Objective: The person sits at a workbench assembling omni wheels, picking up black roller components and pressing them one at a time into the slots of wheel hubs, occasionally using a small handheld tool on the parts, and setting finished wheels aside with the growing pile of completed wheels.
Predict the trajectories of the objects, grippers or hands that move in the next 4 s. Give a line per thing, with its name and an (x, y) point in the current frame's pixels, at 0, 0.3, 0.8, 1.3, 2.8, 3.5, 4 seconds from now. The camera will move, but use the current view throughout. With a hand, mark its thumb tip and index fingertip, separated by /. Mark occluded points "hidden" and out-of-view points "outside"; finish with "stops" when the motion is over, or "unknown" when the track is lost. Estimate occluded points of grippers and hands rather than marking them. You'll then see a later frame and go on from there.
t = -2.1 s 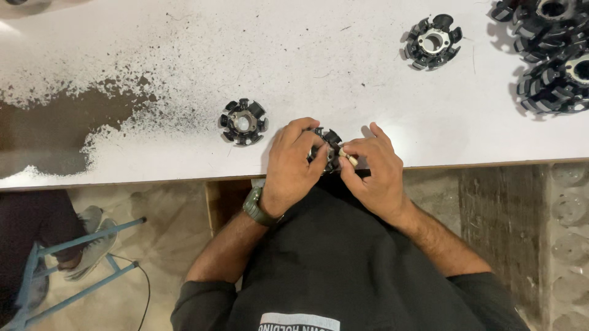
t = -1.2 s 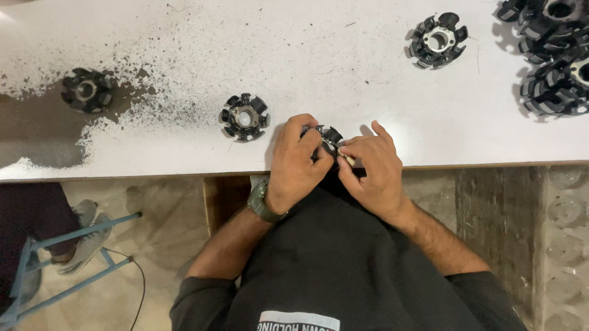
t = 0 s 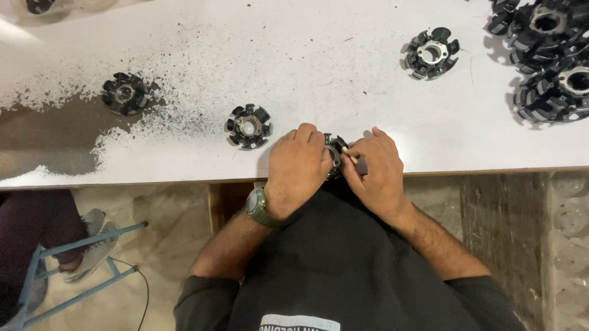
small blade with taped handle: (349, 154) (349, 153) (348, 149) (352, 150) (347, 152) (346, 148) (336, 149)
black wheel hub with metal centre: (328, 156) (327, 156) (328, 158) (328, 156) (336, 153) (391, 81) (391, 81)
black wheel hub with metal centre: (248, 126) (248, 126) (248, 126) (248, 126) (248, 126) (309, 152) (307, 152)
left hand: (325, 151)/(318, 144) (328, 156)/(319, 142) (322, 151)/(318, 136) (320, 157)/(320, 152) (322, 161)/(318, 155) (328, 170)/(306, 145) (290, 167)/(284, 159)
right hand: (346, 157)/(352, 151) (347, 157)/(352, 151) (347, 153)/(351, 148) (345, 149)/(347, 143) (348, 152)/(348, 144) (348, 153)/(352, 147) (333, 151)/(334, 144)

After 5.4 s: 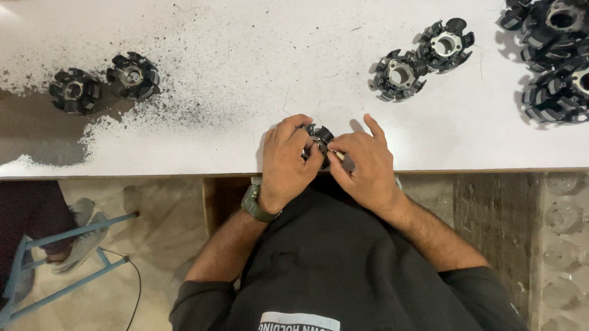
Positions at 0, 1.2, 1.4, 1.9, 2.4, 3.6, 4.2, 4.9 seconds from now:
small blade with taped handle: (336, 154) (341, 143) (340, 143) (340, 146) (336, 153) (422, 133) (418, 135) (430, 123)
black wheel hub with metal centre: (399, 75) (399, 75) (399, 75) (399, 75) (399, 75) (399, 75) (449, 52) hidden
black wheel hub with metal centre: (314, 147) (316, 147) (314, 147) (319, 150) (319, 152) (394, 79) (449, 41) (495, 17)
black wheel hub with metal centre: (75, 91) (75, 91) (75, 91) (75, 91) (75, 91) (75, 91) (75, 91) (120, 81)
left hand: (315, 147)/(309, 147) (310, 146)/(307, 136) (307, 138)/(306, 131) (310, 142)/(311, 133) (304, 148)/(303, 141) (401, 118)/(398, 58) (447, 76)/(467, 7) (150, 56)/(72, 23)
right hand: (331, 154)/(333, 146) (336, 143)/(337, 138) (335, 144)/(336, 138) (334, 146)/(335, 137) (330, 153)/(331, 145) (421, 139)/(432, 136) (417, 140)/(428, 139) (427, 131)/(443, 124)

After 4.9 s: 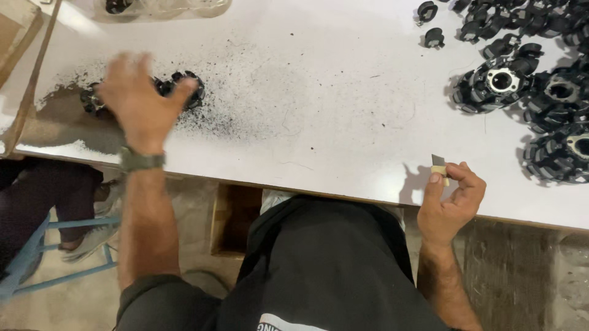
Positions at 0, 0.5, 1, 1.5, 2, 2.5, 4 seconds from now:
small blade with taped handle: (439, 168) (428, 164) (407, 170) (389, 175) (360, 173) (358, 166) (357, 184)
black wheel hub with metal centre: (187, 90) (230, 99) (288, 164) (325, 178) (336, 173) (333, 173) (337, 176)
black wheel hub with metal centre: (172, 92) (194, 91) (282, 123) stops
black wheel hub with metal centre: (98, 99) (160, 81) (342, 79) stops
left hand: (200, 76)/(147, 44) (243, 89)/(208, 73) (303, 151)/(285, 82) (334, 202)/(323, 151) (339, 186)/(334, 167) (301, 187)/(299, 179) (337, 179)/(337, 172)
right hand: (435, 176)/(451, 171) (426, 170)/(438, 163) (408, 177)/(419, 167) (390, 181)/(400, 171) (354, 175)/(360, 165) (353, 171)/(357, 160) (352, 188)/(356, 180)

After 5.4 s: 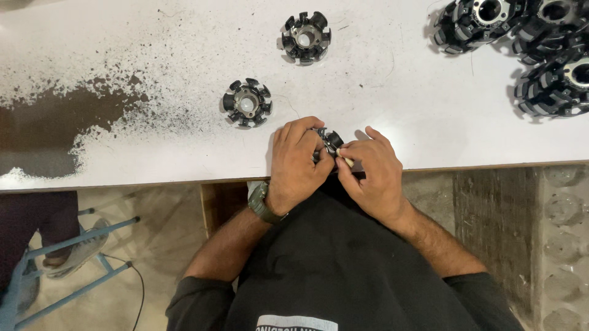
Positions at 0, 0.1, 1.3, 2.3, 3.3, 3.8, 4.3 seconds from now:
small blade with taped handle: (345, 158) (344, 158) (348, 143) (342, 156) (349, 143) (376, 139) (350, 148)
black wheel hub with metal centre: (321, 150) (321, 150) (324, 150) (328, 153) (337, 147) (404, 99) (404, 99)
black wheel hub with metal centre: (247, 102) (247, 102) (247, 102) (247, 102) (247, 102) (293, 131) (319, 144)
left hand: (323, 152)/(319, 148) (323, 152)/(319, 149) (319, 143)/(315, 131) (316, 146)/(315, 138) (312, 151)/(308, 140) (297, 164)/(274, 86) (323, 156)/(326, 140)
right hand: (340, 159)/(344, 152) (339, 159)/(342, 151) (343, 145)/(346, 140) (335, 155)/(339, 149) (350, 143)/(352, 139) (374, 141)/(381, 136) (348, 152)/(354, 147)

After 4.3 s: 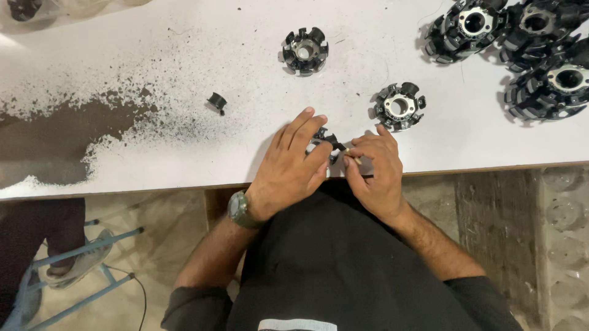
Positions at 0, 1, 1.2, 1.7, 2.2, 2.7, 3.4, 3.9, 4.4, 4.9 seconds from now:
small blade with taped handle: (350, 154) (340, 159) (342, 159) (339, 158) (345, 155) (339, 162) (338, 164) (336, 165) (363, 152) (394, 122)
black wheel hub with metal centre: (319, 150) (319, 153) (320, 153) (320, 152) (319, 155) (321, 157) (323, 159) (325, 159) (351, 151) (381, 124)
black wheel hub with metal centre: (305, 51) (305, 51) (305, 51) (305, 51) (305, 51) (305, 51) (305, 51) (305, 51) (305, 51) (319, 132)
left hand: (323, 162)/(326, 147) (324, 153)/(322, 148) (320, 154)/(316, 152) (319, 153)/(315, 150) (312, 149)/(310, 142) (312, 149)/(310, 140) (309, 157)/(309, 144) (311, 158)/(308, 153) (320, 89)/(293, 36) (330, 152)/(323, 91)
right hand: (348, 158)/(353, 153) (336, 157)/(339, 149) (336, 159)/(339, 152) (336, 159)/(336, 152) (340, 154)/(342, 149) (333, 161)/(335, 155) (333, 163)/(335, 158) (330, 162)/(332, 158) (358, 150)/(361, 146) (388, 123)/(393, 118)

